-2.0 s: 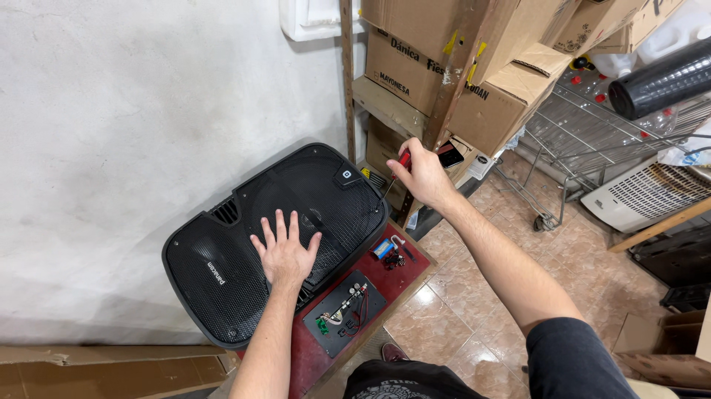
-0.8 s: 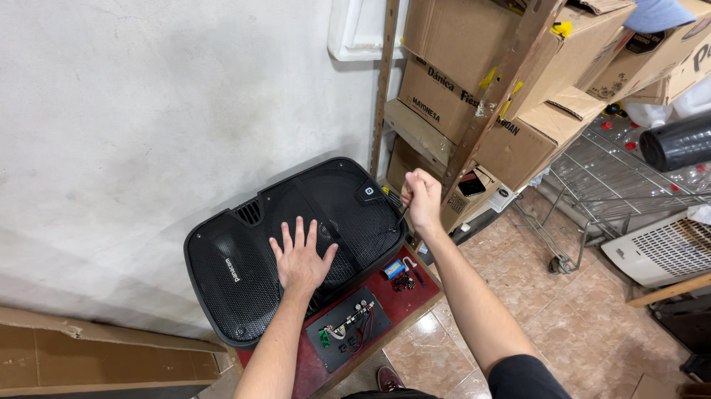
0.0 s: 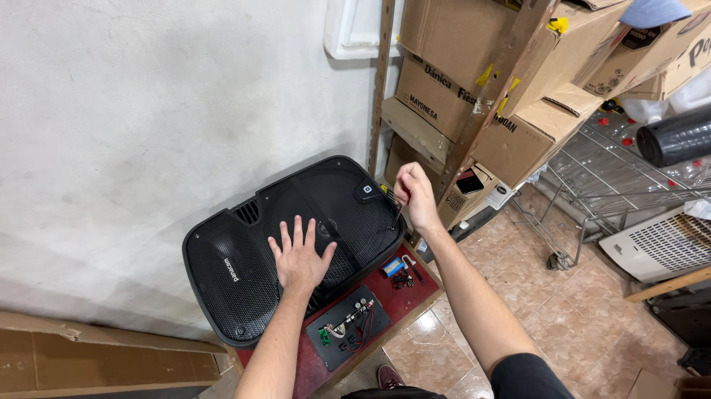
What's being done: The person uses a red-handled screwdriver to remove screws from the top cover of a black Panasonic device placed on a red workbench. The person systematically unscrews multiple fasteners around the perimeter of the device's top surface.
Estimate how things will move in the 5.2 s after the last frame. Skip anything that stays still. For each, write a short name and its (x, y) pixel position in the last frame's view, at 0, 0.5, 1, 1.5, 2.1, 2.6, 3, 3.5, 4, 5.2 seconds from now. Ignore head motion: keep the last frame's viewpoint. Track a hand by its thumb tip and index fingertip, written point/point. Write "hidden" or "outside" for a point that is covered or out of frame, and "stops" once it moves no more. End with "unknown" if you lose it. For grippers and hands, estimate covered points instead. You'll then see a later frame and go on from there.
right hand: (405, 173)/(399, 178) (417, 175)/(401, 170) (409, 175)/(410, 170) (410, 174)/(410, 172) (410, 172)/(401, 175) (418, 171)/(402, 170) (413, 171)/(400, 170) (412, 173)/(401, 172) (420, 172)/(405, 172) (409, 182)/(411, 179)

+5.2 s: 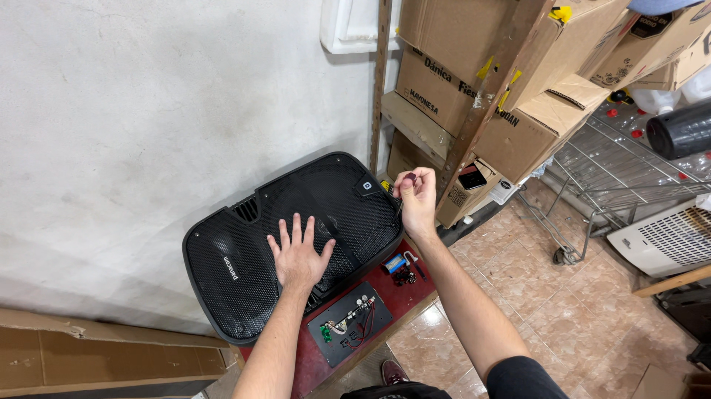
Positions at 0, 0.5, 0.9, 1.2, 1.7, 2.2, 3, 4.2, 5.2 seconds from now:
right hand: (408, 177)/(411, 174) (411, 172)/(415, 166) (422, 174)/(410, 161) (406, 175)/(391, 169) (392, 178)/(393, 153) (395, 175)/(391, 161) (395, 176)/(401, 159) stops

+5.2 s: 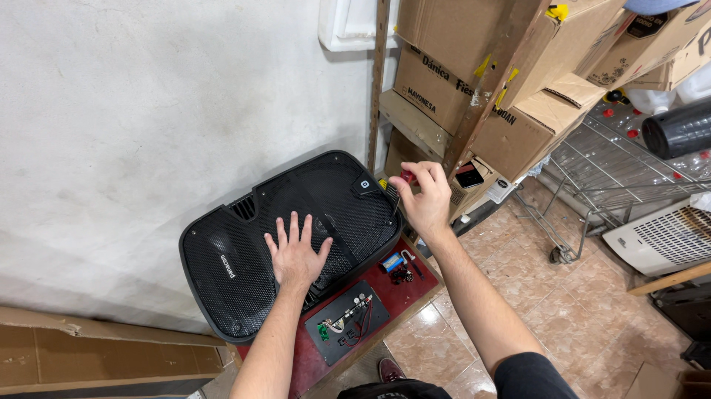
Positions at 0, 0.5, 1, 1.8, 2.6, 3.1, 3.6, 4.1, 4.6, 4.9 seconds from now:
red-handled screwdriver: (400, 193) (403, 194) (404, 190) (409, 191) (427, 200) (425, 199) (425, 198) (419, 197) (410, 196) (410, 197)
right hand: (394, 176)/(403, 162) (406, 171)/(408, 159) (408, 173)/(410, 157) (401, 182)/(412, 165) (426, 190)/(432, 174) (424, 189)/(430, 175) (426, 187)/(432, 173) (417, 188)/(419, 168) (407, 184)/(411, 167) (404, 189)/(413, 166)

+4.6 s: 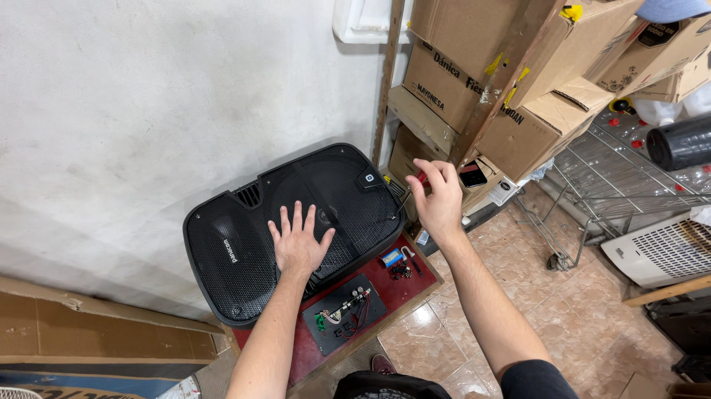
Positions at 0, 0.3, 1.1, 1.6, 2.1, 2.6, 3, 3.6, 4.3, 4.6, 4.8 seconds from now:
red-handled screwdriver: (413, 188) (414, 189) (419, 189) (418, 188) (394, 193) (319, 217) (296, 233) (296, 226) (320, 233) stops
small dark screw: hidden hidden hidden hidden (360, 216) (278, 257) (250, 270) hidden hidden hidden hidden
left hand: (332, 230)/(312, 207) (333, 230)/(312, 207) (332, 230)/(312, 207) (333, 230)/(312, 207) (333, 235)/(312, 215) (308, 249)/(295, 235) (260, 271)/(255, 269) (232, 341)/(236, 330) (276, 382)/(287, 376) (281, 383)/(292, 378) (280, 385)/(293, 380)
right hand: (411, 177)/(416, 159) (408, 182)/(418, 159) (424, 182)/(425, 160) (423, 181)/(424, 159) (404, 180)/(407, 160) (334, 200)/(332, 179) (313, 213)/(324, 200) (308, 232)/(316, 230) stops

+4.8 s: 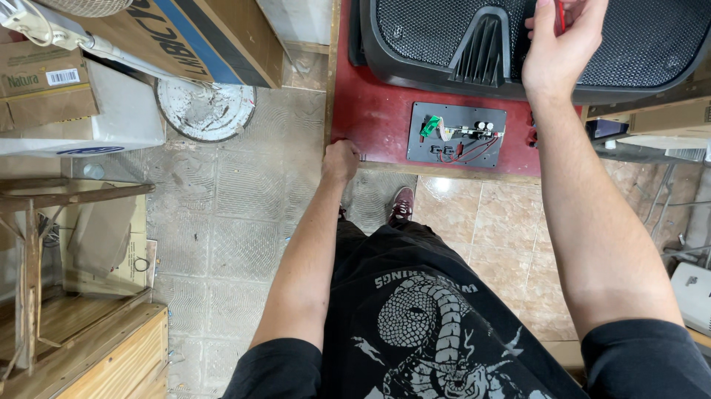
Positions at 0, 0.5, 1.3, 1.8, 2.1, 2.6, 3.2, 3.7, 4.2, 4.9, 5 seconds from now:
red-handled screwdriver: (559, 13) outside outside outside outside outside outside outside outside outside outside
left hand: (349, 155)/(360, 159) (369, 96)/(363, 101) outside outside outside outside outside outside outside stops
right hand: outside outside (529, 2)/outside outside outside outside outside outside outside outside outside

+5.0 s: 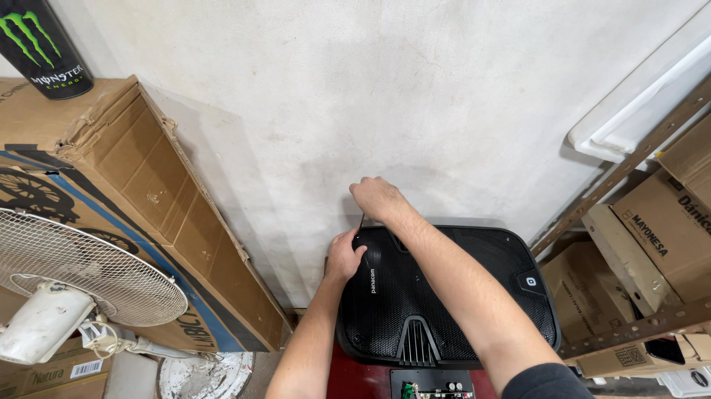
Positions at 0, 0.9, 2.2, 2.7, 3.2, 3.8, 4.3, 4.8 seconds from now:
right hand: (362, 203)/(363, 199) (346, 191)/(350, 175) (350, 190)/(350, 176) (353, 188)/(352, 172) (350, 190)/(345, 175) (355, 202)/(358, 201) (357, 205)/(359, 205) (366, 202)/(366, 204)

